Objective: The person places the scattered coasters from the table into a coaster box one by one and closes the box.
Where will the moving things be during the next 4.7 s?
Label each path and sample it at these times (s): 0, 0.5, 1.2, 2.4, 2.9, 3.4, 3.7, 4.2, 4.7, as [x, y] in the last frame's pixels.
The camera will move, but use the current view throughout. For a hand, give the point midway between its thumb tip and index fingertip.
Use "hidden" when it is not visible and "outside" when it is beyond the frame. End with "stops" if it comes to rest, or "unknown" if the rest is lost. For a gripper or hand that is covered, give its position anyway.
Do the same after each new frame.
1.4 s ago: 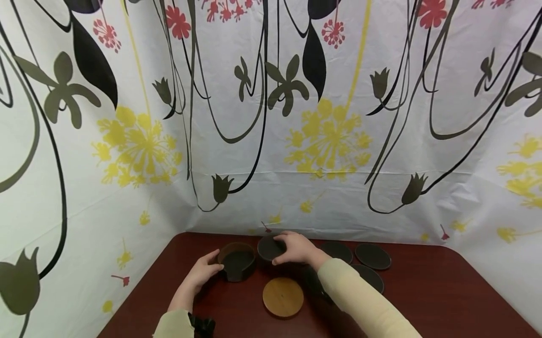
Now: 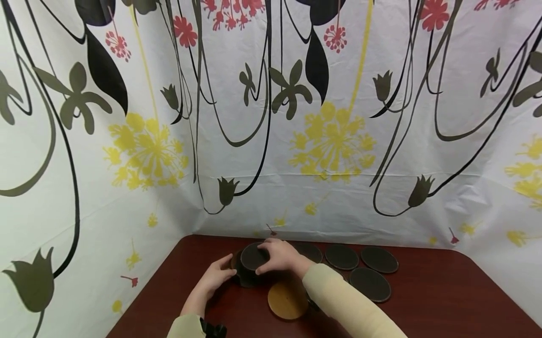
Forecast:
dark round coaster: [255, 256] [249, 260] [246, 263] [251, 268] stops
dark round coaster: [331, 281] [331, 281] [331, 281] [331, 281] [331, 281] [332, 283] [333, 283] [335, 281] [343, 262]
right hand: [261, 259] [255, 264] [252, 267] [324, 278] [331, 281] [332, 288] [332, 288] [334, 286] [341, 268]

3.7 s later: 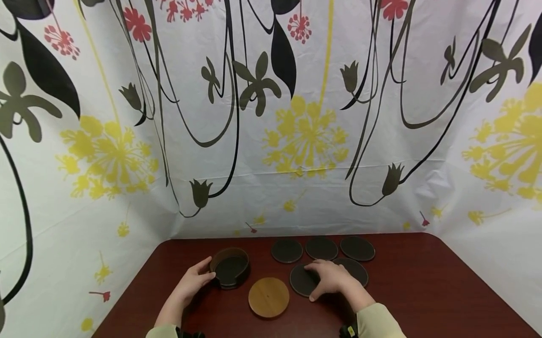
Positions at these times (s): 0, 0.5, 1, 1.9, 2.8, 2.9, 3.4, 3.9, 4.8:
dark round coaster: [307, 280] [309, 278] [315, 259] [316, 249] [289, 249] [285, 248] [260, 242] [245, 239] [229, 255]
right hand: [311, 283] [312, 281] [318, 263] [321, 253] [295, 253] [290, 252] [266, 246] [251, 242] [235, 258]

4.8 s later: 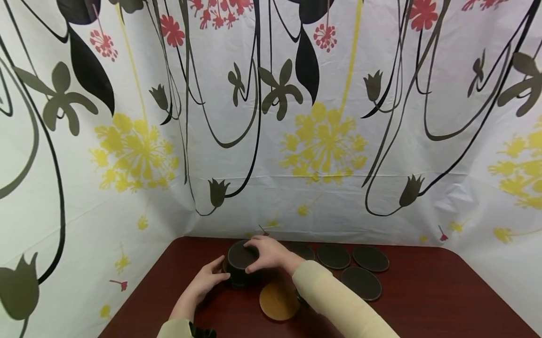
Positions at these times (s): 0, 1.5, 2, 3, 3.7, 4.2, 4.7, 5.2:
dark round coaster: [244, 254] [240, 264] [240, 267] stops
dark round coaster: [299, 253] [299, 253] [299, 253] [299, 253] [299, 253] [299, 254] [300, 251] [298, 240]
right hand: [249, 258] [245, 268] [246, 268] [293, 249] [299, 259] [299, 259] [301, 255] [300, 245]

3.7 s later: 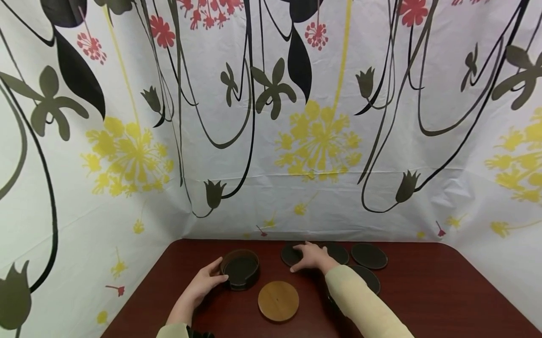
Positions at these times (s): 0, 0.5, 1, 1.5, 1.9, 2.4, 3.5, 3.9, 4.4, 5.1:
dark round coaster: [296, 254] [296, 254] [297, 250] [294, 240] [290, 239] [277, 242] [246, 257] [242, 261] [237, 264] [238, 266]
right hand: [297, 258] [297, 259] [299, 254] [297, 245] [293, 244] [281, 247] [250, 260] [245, 264] [241, 268] [241, 272]

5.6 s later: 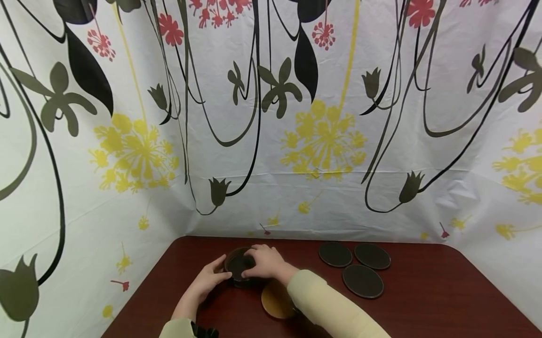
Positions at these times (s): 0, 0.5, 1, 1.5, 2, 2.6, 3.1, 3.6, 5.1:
dark round coaster: [362, 281] [362, 281] [362, 281] [362, 281] [362, 281] [366, 285] [366, 286] [366, 282] [342, 255]
right hand: [248, 265] [282, 260] [328, 263] [359, 275] [363, 281] [365, 288] [365, 289] [367, 285] [341, 259]

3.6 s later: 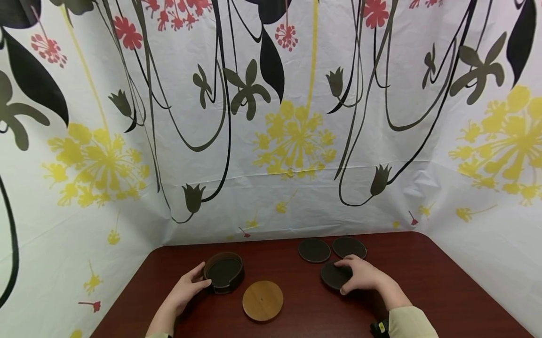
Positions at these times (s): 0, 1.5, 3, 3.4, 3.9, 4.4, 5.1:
dark round coaster: [339, 275] [313, 251] [233, 249] [225, 259] [222, 264] [219, 267] [221, 269]
right hand: [343, 277] [316, 255] [237, 252] [229, 261] [226, 266] [224, 269] [226, 274]

